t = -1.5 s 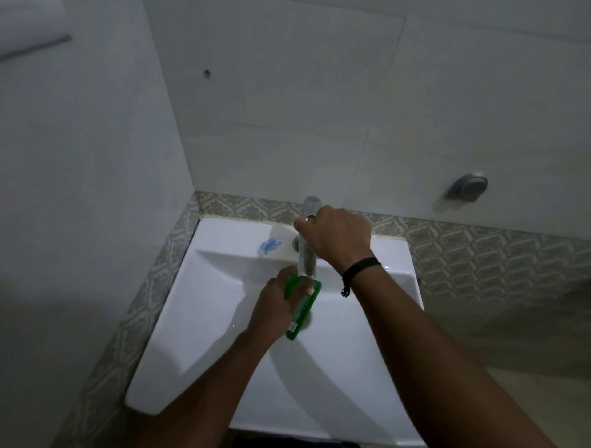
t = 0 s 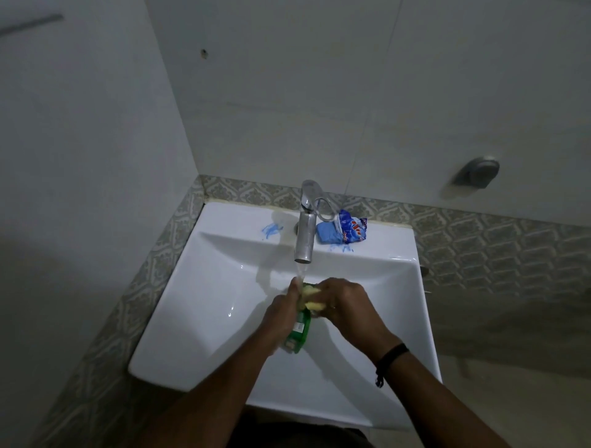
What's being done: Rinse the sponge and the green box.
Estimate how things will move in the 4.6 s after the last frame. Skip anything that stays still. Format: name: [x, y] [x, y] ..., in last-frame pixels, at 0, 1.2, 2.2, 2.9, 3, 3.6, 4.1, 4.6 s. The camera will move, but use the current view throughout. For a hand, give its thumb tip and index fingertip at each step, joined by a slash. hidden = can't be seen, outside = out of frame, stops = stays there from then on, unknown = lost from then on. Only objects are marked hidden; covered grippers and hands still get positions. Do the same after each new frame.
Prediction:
green plastic box: [299, 325] [292, 336] [294, 293] [319, 285] [321, 284] [288, 318] [288, 323] [295, 307]
yellow sponge cloth: [312, 298] hidden [322, 307] [334, 292] [338, 291] [315, 329] [311, 328] [322, 316]
left hand: [295, 276]/[310, 297] [288, 291]/[297, 303] [290, 276]/[308, 282] [303, 257]/[312, 273] [312, 256]/[317, 272] [287, 295]/[277, 297] [292, 287]/[291, 295] [282, 309]/[290, 320]
right hand: [310, 311]/[304, 304] [287, 279]/[290, 289] [311, 278]/[295, 288] [314, 281]/[319, 288] [320, 278]/[320, 286] [305, 301]/[305, 319] [301, 294]/[290, 293] [316, 293]/[304, 301]

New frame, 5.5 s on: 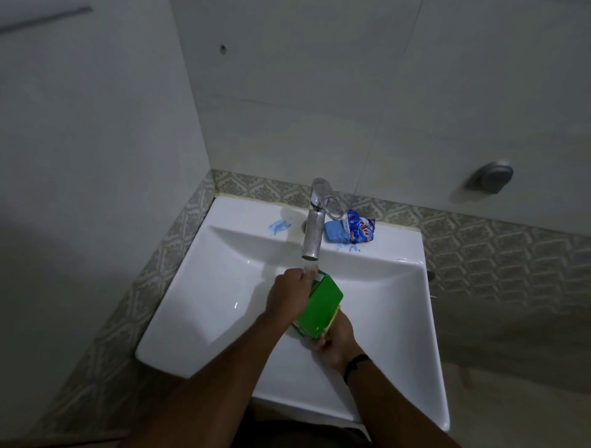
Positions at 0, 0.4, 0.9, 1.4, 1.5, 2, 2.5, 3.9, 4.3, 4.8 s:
green plastic box: [319, 306] [312, 300] [304, 295] [304, 280] [299, 276] [298, 290] [305, 295] [288, 290] [287, 291] [304, 291]
yellow sponge cloth: [331, 321] [328, 304] [315, 305] [315, 311] [312, 312] [318, 328] [322, 334] [307, 278] [323, 278] [343, 278]
left hand: [315, 262]/[311, 285] [296, 260]/[305, 280] [290, 258]/[314, 284] [318, 273]/[306, 269] [307, 266]/[303, 270] [290, 266]/[298, 272] [301, 262]/[301, 268] [272, 263]/[301, 281] [277, 264]/[302, 286] [280, 265]/[309, 285]
right hand: [324, 303]/[310, 307] [335, 286]/[322, 307] [307, 288]/[301, 293] [313, 291]/[302, 301] [306, 291]/[296, 297] [304, 311]/[300, 307] [309, 313]/[303, 310] [283, 280]/[284, 278] [293, 257]/[288, 279] [329, 267]/[324, 283]

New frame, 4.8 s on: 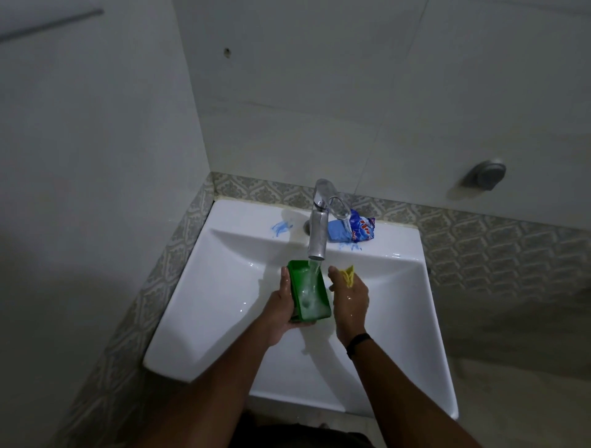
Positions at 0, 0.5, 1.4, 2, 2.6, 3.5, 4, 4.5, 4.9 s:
green plastic box: [308, 291] [323, 285] [307, 288] [312, 291] [309, 292] [284, 286] [309, 276] [326, 286] [327, 284]
yellow sponge cloth: [347, 276] [354, 289] [334, 289] [334, 310] [335, 294] hidden hidden [334, 302] [341, 307]
left hand: [284, 266]/[312, 285] [301, 265]/[314, 283] [290, 276]/[299, 296] [296, 268]/[303, 279] [297, 269]/[322, 290] [283, 268]/[293, 280] [307, 259]/[312, 260] [316, 258]/[322, 269] [323, 258]/[320, 256]
right hand: [333, 266]/[329, 283] [336, 285]/[336, 298] [323, 272]/[314, 282] [338, 280]/[322, 288] [319, 281]/[321, 298] [300, 255]/[294, 267] [334, 271]/[322, 286] [331, 310]/[319, 317] [338, 304]/[326, 313]

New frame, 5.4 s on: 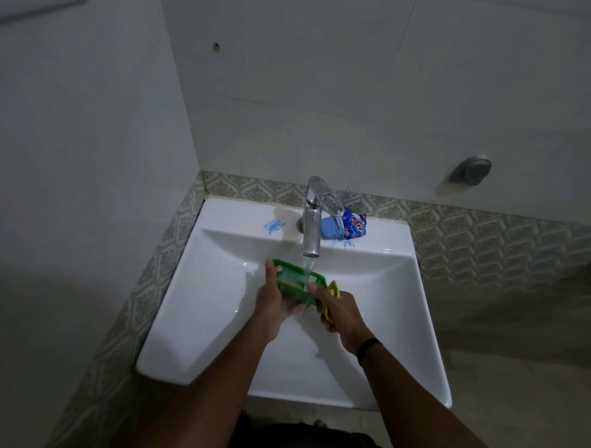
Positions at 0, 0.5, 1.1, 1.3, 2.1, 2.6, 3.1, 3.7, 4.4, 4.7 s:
green plastic box: [298, 282] [293, 284] [304, 295] [304, 289] [311, 282] [292, 288] [293, 295] [282, 290] [320, 288] [304, 296]
yellow sponge cloth: [331, 298] [316, 309] [325, 308] [327, 302] [331, 314] [311, 321] [313, 322] [302, 263] [315, 329] [317, 317]
left hand: [273, 262]/[293, 277] [268, 273]/[300, 280] [290, 277]/[308, 296] [287, 271]/[309, 291] [295, 278]/[302, 284] [268, 278]/[298, 292] [274, 270]/[308, 286] [265, 269]/[296, 277] [325, 288]/[313, 270] [299, 271]/[296, 258]
right hand: [309, 287]/[313, 304] [284, 317]/[315, 297] [308, 292]/[306, 300] [318, 282]/[307, 300] [337, 285]/[315, 292] [305, 314]/[313, 313] [298, 321]/[304, 308] [297, 255]/[297, 275] [314, 302]/[304, 311] [309, 306]/[302, 312]

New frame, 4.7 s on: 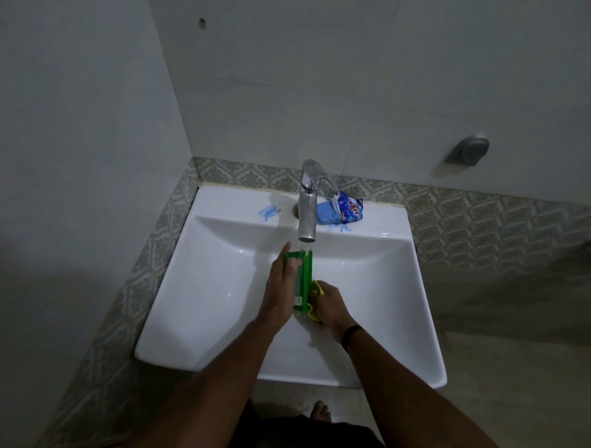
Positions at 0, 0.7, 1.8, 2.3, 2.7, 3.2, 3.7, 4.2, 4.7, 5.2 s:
green plastic box: [301, 281] [303, 283] [287, 283] [271, 274] [283, 273] [311, 269] [304, 265] [297, 265] [302, 260] [304, 281]
yellow sponge cloth: [315, 301] [318, 298] [317, 300] [311, 290] [307, 281] [311, 286] [315, 291] [314, 281] [319, 295] [346, 217]
left hand: [295, 256]/[292, 244] [291, 261]/[305, 267] [262, 260]/[293, 269] [254, 263]/[284, 265] [271, 263]/[297, 266] [289, 254]/[313, 271] [284, 260]/[305, 272] [283, 254]/[302, 267] [311, 282]/[294, 252] [292, 257]/[321, 278]
right hand: [306, 291]/[300, 297] [308, 288]/[304, 297] [299, 286]/[306, 305] [295, 249]/[295, 270] [305, 248]/[294, 258] [334, 251]/[313, 278] [329, 257]/[304, 285] [303, 267]/[299, 288] [308, 280]/[307, 287] [343, 195]/[338, 193]

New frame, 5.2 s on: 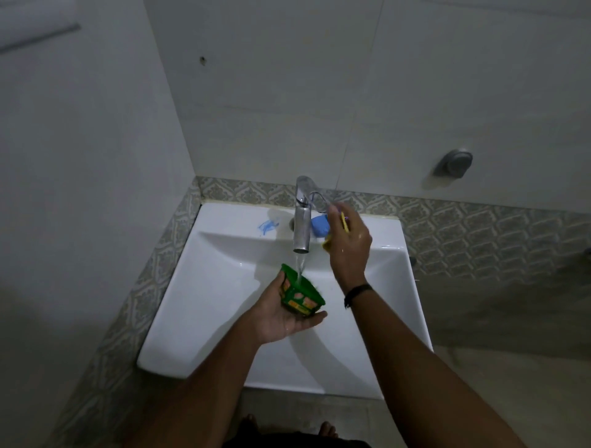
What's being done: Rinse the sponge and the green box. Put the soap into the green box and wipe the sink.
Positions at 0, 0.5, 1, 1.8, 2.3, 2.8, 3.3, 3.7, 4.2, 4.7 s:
green plastic box: [301, 292] [310, 284] [302, 288] [296, 299] [299, 291] [302, 280] [306, 276] [316, 280] [301, 276] [302, 278]
yellow sponge cloth: [338, 229] [326, 206] [312, 213] [339, 276] [341, 274] [355, 218] [365, 223] [355, 270] [366, 244] [290, 344]
blue soap bar in wrapper: [320, 225] [320, 225] [320, 225] [320, 225] [320, 225] [335, 210] [332, 210] [323, 256] [305, 262] [307, 265]
left hand: [289, 268]/[317, 289] [314, 273]/[302, 282] [295, 314]/[297, 275] [305, 304]/[295, 280] [304, 292]/[297, 273] [309, 299]/[293, 267] [310, 300]/[296, 268] [318, 308]/[310, 274] [308, 301]/[304, 273] [310, 298]/[311, 284]
right hand: [333, 207]/[330, 207] [318, 192]/[326, 216] [312, 187]/[304, 222] [335, 264]/[332, 280] [337, 263]/[334, 272] [336, 211]/[350, 223] [340, 221]/[357, 224] [329, 269]/[339, 272] [355, 234]/[355, 231] [317, 284]/[333, 286]

